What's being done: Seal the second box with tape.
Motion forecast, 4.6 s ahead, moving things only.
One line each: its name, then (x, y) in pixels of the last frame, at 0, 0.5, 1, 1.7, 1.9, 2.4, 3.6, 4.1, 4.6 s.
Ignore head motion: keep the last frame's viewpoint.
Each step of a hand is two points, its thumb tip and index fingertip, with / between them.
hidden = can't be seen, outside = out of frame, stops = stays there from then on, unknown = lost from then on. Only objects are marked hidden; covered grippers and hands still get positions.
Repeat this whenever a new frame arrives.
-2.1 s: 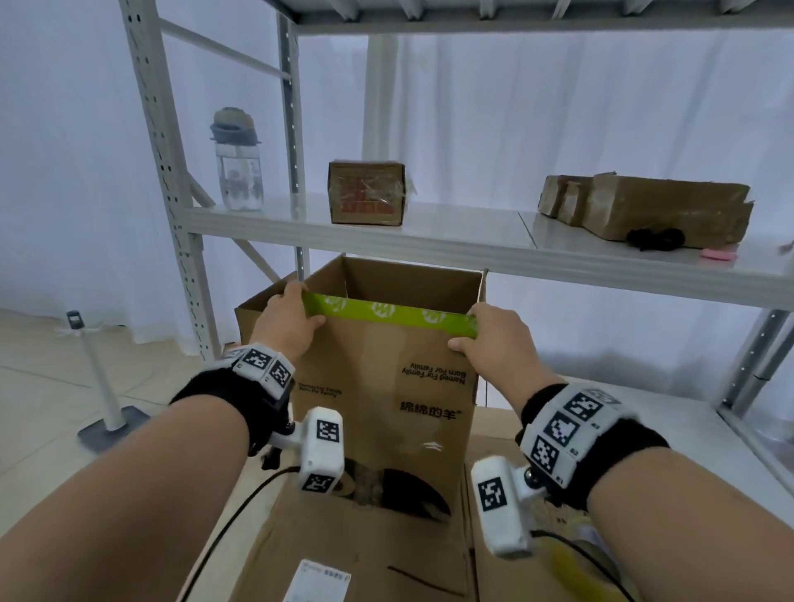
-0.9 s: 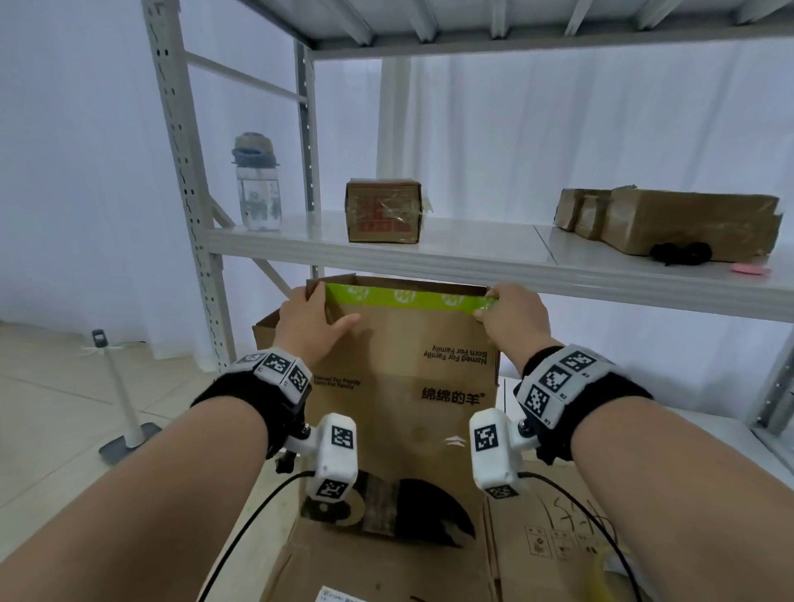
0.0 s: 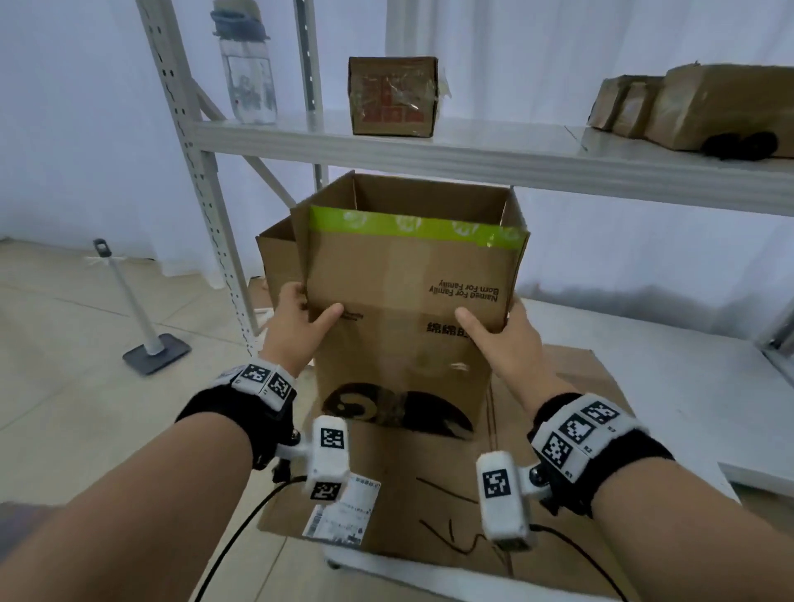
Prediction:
cardboard box with green tape strip: (407, 310) (435, 322) (435, 335) (426, 384) (426, 379) (400, 332) (367, 285) (360, 298) (379, 296)
left hand: (342, 303)/(311, 290) (326, 417)/(295, 410) (311, 485)/(290, 483) (362, 341)/(299, 308) (355, 282)/(290, 245) (300, 199)/(284, 207) (331, 276)/(283, 249) (297, 213)/(265, 218) (313, 273)/(291, 239)
right hand: (458, 310)/(489, 292) (452, 399)/(528, 395) (433, 431)/(503, 421) (484, 335)/(584, 308) (498, 293)/(586, 232) (492, 230)/(501, 207) (407, 242)/(460, 213) (394, 253)/(444, 223) (453, 271)/(471, 234)

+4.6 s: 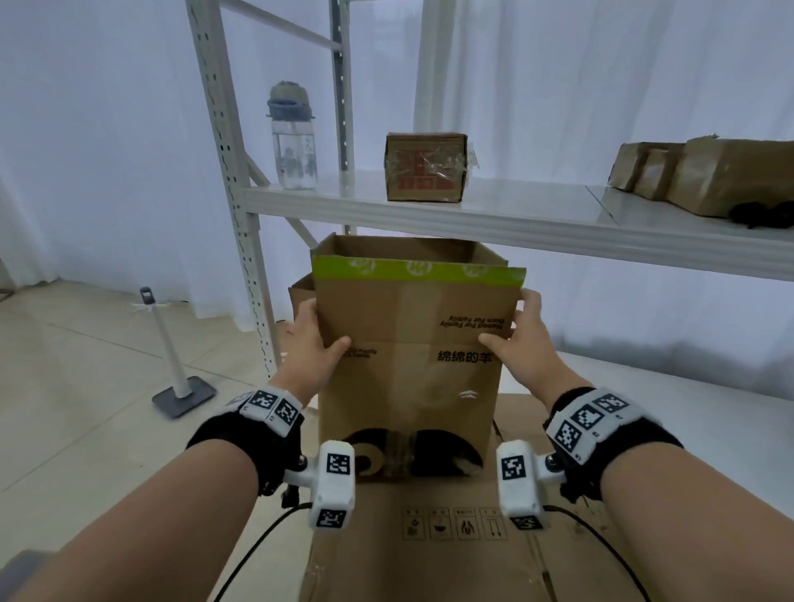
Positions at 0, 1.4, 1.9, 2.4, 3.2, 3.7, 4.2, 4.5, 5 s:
cardboard box with green tape strip: (413, 357) (424, 331) (425, 319) (428, 329) (437, 323) (427, 322) (420, 317) (420, 318) (418, 329)
left hand: (350, 334)/(331, 301) (366, 298)/(351, 282) (382, 280)/(370, 253) (391, 300)/(395, 297) (402, 336)/(406, 336) (404, 289)/(398, 275) (418, 324)/(409, 291) (429, 334)/(414, 299) (465, 403)/(444, 359)
right hand: (485, 334)/(502, 299) (471, 318)/(466, 308) (470, 295)/(465, 300) (470, 306)/(463, 295) (469, 349)/(465, 336) (468, 303)/(482, 295) (468, 328)/(467, 316) (475, 345)/(476, 336) (542, 433)/(541, 418)

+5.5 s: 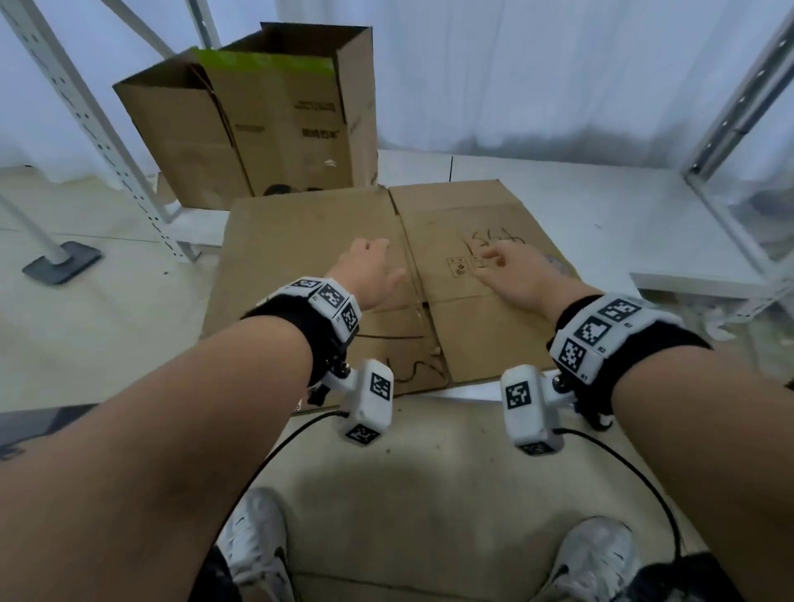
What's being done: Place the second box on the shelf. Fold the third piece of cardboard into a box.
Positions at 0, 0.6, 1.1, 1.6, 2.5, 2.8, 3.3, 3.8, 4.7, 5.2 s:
cardboard box with handwritten numbers: (391, 285) (376, 297) (370, 294) (370, 290) (360, 283) (343, 284) (342, 289) (357, 290) (361, 282) (365, 286)
yellow tape roll: hidden (528, 264) (608, 270) (607, 268) (628, 284) (582, 286) (594, 278) (593, 285) stops
black-handled scissors: hidden (596, 298) (596, 298) (596, 298) (614, 339) (593, 355) (603, 348) (612, 342) stops
left hand: (402, 271)/(383, 243) (477, 294)/(448, 253) (469, 293)/(453, 262) (506, 299)/(487, 271) (525, 323)/(511, 281) (485, 331)/(480, 290) (480, 315)/(471, 284) (377, 377)/(368, 322) (341, 381)/(335, 361) (280, 333)/(301, 326)
right hand: (476, 271)/(483, 255) (503, 281)/(547, 244) (575, 270)/(625, 248) (587, 262)/(630, 252) (594, 312)/(618, 285) (578, 319)/(578, 292) (561, 290)/(571, 242) (405, 338)/(410, 306) (385, 408)/(400, 338) (410, 405)/(404, 345)

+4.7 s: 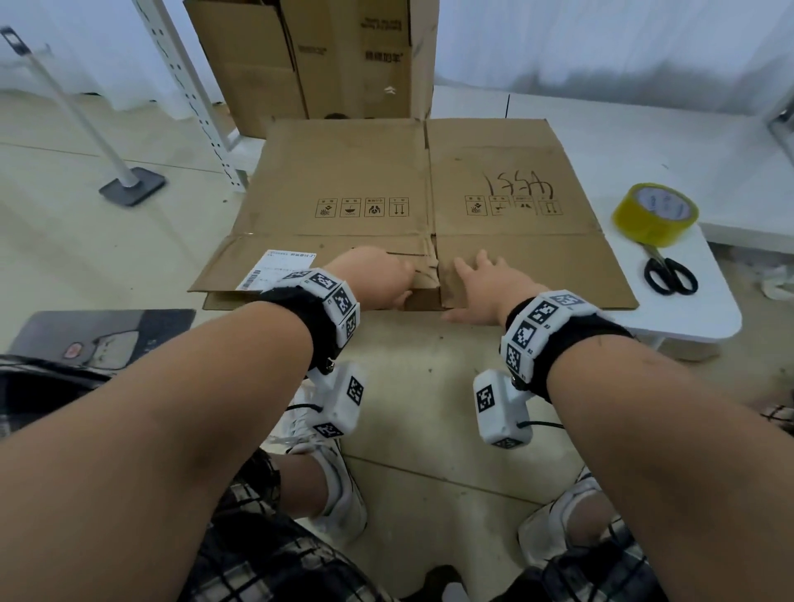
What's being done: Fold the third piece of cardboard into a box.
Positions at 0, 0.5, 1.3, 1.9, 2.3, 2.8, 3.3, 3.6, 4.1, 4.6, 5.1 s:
cardboard box with handwritten numbers: (416, 213) (419, 214) (404, 51) outside outside outside outside outside outside outside outside
left hand: (405, 287)/(399, 271) (358, 235)/(374, 233) outside outside outside outside outside outside outside outside outside
right hand: (442, 318)/(457, 260) (466, 315)/(462, 264) outside outside unknown

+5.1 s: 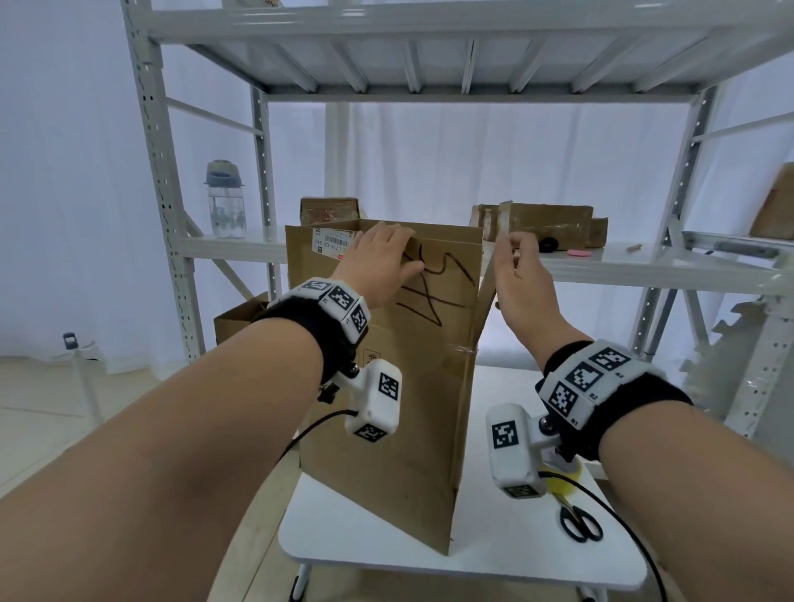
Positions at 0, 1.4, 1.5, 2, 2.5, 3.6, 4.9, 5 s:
cardboard box with handwritten numbers: (391, 372) (363, 379) (357, 377) (360, 388) (369, 387) (384, 383) (411, 380) (412, 377)
left hand: (422, 261)/(411, 231) (391, 290)/(383, 282) (381, 303)/(378, 296) (351, 301)/(351, 303) (326, 280)/(309, 310) (341, 310)/(341, 310) (379, 277)/(378, 241) (369, 289)/(364, 249)
right hand: (498, 238)/(494, 243) (506, 261)/(463, 273) (499, 261)/(462, 271) (461, 278)/(441, 237) (392, 306)/(387, 314) (456, 345)/(452, 349) (495, 252)/(516, 235) (484, 230)/(483, 242)

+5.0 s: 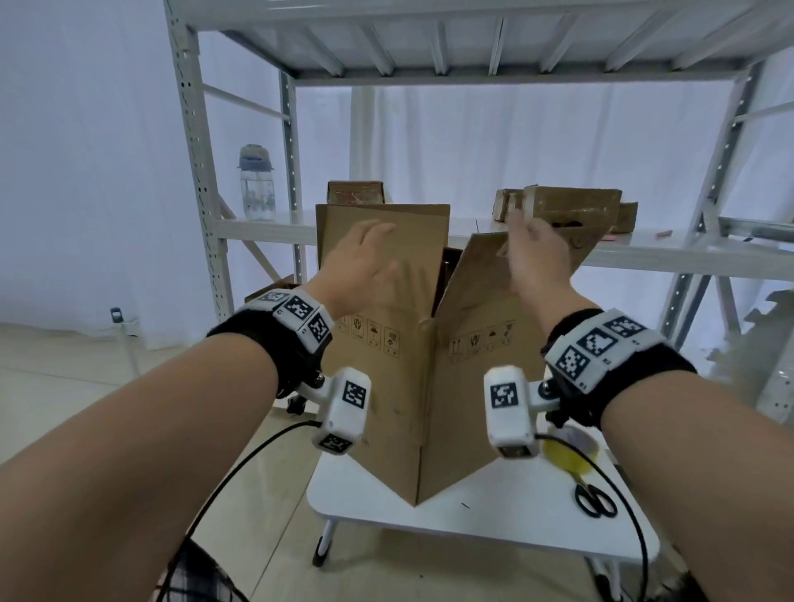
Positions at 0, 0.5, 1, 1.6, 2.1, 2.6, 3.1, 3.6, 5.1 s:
cardboard box with handwritten numbers: (434, 348) (423, 355) (430, 364) (421, 364) (425, 363) (419, 353) (426, 335) (425, 348) (429, 377)
left hand: (396, 263)/(391, 226) (409, 279)/(404, 233) (432, 324)/(423, 286) (426, 316)/(417, 300) (370, 247)/(314, 200) (349, 222)/(334, 204) (338, 184)/(358, 191) (348, 238)/(366, 252) (412, 293)/(413, 288)
right hand: (508, 206)/(506, 219) (502, 263)/(521, 227) (519, 293)/(535, 262) (509, 305)/(521, 272) (498, 259)/(534, 193) (411, 258)/(430, 251) (382, 260)/(402, 250) (403, 277)/(406, 278) (491, 283)/(477, 266)

